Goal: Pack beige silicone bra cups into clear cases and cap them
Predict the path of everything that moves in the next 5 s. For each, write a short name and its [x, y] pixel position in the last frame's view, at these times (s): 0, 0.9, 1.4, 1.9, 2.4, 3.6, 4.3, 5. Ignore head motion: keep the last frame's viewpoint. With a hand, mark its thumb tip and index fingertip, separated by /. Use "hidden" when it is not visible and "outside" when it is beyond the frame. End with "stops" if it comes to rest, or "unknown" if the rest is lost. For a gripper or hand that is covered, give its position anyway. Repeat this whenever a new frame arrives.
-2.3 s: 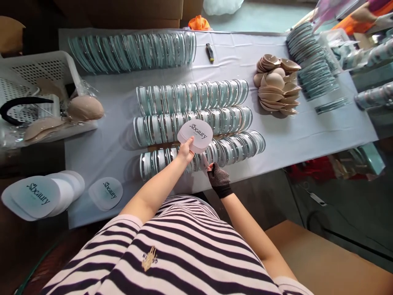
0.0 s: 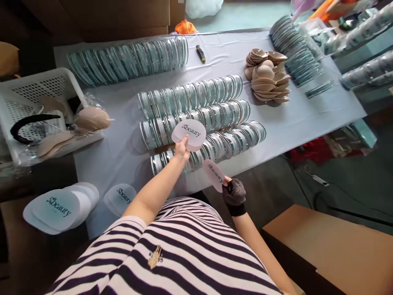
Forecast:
stack of white Sbeauty cards: [189, 134] [189, 136] [190, 136] [183, 143] [177, 137] [181, 141] [172, 147] [164, 141]
white Sbeauty card: hidden hidden hidden [194, 143] [195, 173] hidden hidden hidden
white Sbeauty card: hidden hidden hidden hidden hidden hidden [196, 149] [180, 165]
left hand: [186, 135]/[183, 131] [186, 136]/[182, 133] [188, 136]/[183, 132] [191, 145]/[187, 142] [175, 138]/[171, 134] [180, 142]/[175, 138] [177, 149]/[173, 144] [161, 142]/[160, 140]
right hand: [225, 179]/[222, 176] [200, 167]/[199, 166] [194, 163]/[198, 165] [198, 151]/[199, 143] [200, 180]/[198, 175] [204, 147]/[205, 142] [205, 161]/[203, 159] [181, 170]/[183, 168]

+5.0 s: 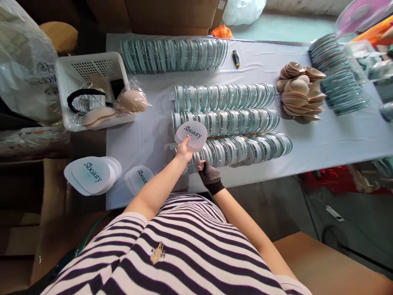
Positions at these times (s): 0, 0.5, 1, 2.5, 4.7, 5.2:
stack of white Sbeauty cards: [192, 135] [192, 136] [196, 140] [172, 138] [145, 176] [140, 179]
left hand: [189, 135]/[187, 134] [190, 135]/[187, 133] [195, 139]/[191, 135] [167, 140]/[169, 137] [145, 175]/[132, 172] [163, 165]/[153, 158]
right hand: [201, 166]/[202, 165] [198, 169]/[196, 169] [215, 148]/[220, 138] [201, 184]/[201, 173] [184, 166]/[188, 172] [238, 154]/[235, 154]

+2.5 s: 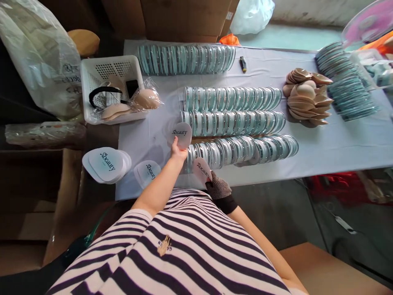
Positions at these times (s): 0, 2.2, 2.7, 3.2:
stack of white Sbeauty cards: [181, 135] [153, 171] [148, 174] [148, 174]
left hand: [176, 137]/[178, 134] [153, 170]/[141, 167] [171, 161]/[162, 154] [186, 155]/[177, 152]
right hand: [208, 179]/[208, 169] [192, 162]/[195, 169] [244, 152]/[241, 153] [286, 147]/[283, 143]

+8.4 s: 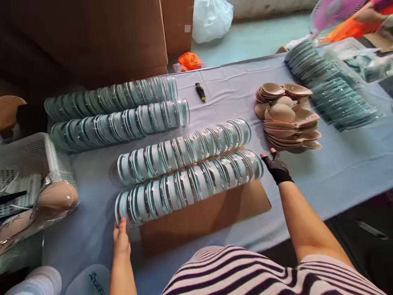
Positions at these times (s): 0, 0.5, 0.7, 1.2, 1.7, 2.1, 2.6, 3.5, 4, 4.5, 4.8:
row of clear plastic cases: [189, 186] [201, 202] [211, 213] [213, 217] [205, 228] [206, 230] [210, 227] [211, 226] [212, 221] [211, 224] [211, 229]
left hand: [121, 215]/[121, 210] [125, 247]/[128, 241] [136, 249]/[138, 244] [132, 236]/[134, 221] [139, 234]/[139, 218] [137, 234]/[137, 219] [153, 242]/[150, 228] [151, 245]/[149, 229] [169, 243]/[169, 226] [168, 243]/[169, 227] [171, 246]/[173, 228]

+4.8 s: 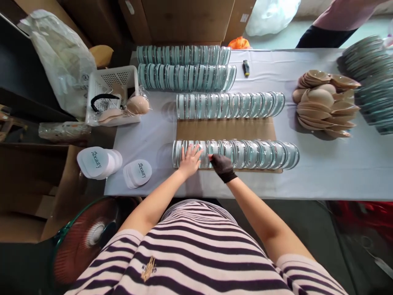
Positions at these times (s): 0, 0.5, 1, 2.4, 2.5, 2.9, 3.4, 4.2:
left hand: [200, 161]/[205, 150] [207, 161]/[211, 151] [207, 162]/[211, 151] [225, 162]/[229, 150] [230, 163]/[235, 151] [230, 164]/[236, 152] [228, 164]/[234, 152] [242, 164]/[245, 152]
right hand: [210, 158]/[209, 155] [212, 142]/[210, 142] [212, 173]/[209, 173] [238, 157]/[235, 155] [241, 146]/[239, 140] [236, 143]/[234, 142] [235, 173]/[231, 173] [248, 145]/[244, 144]

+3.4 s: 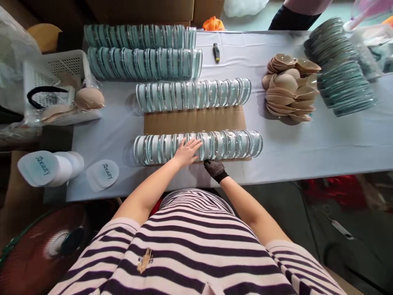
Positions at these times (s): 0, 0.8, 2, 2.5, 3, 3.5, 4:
left hand: [196, 156]/[202, 143] [211, 154]/[213, 142] [222, 153]/[227, 140] [227, 153]/[230, 140] [235, 153]/[238, 141] [234, 154]/[239, 141] [244, 154]/[252, 143]
right hand: [206, 164]/[204, 164] [215, 135]/[213, 134] [230, 148]/[227, 148] [237, 148]/[234, 146] [231, 127]/[232, 126] [236, 161]/[232, 161] [252, 132]/[250, 132]

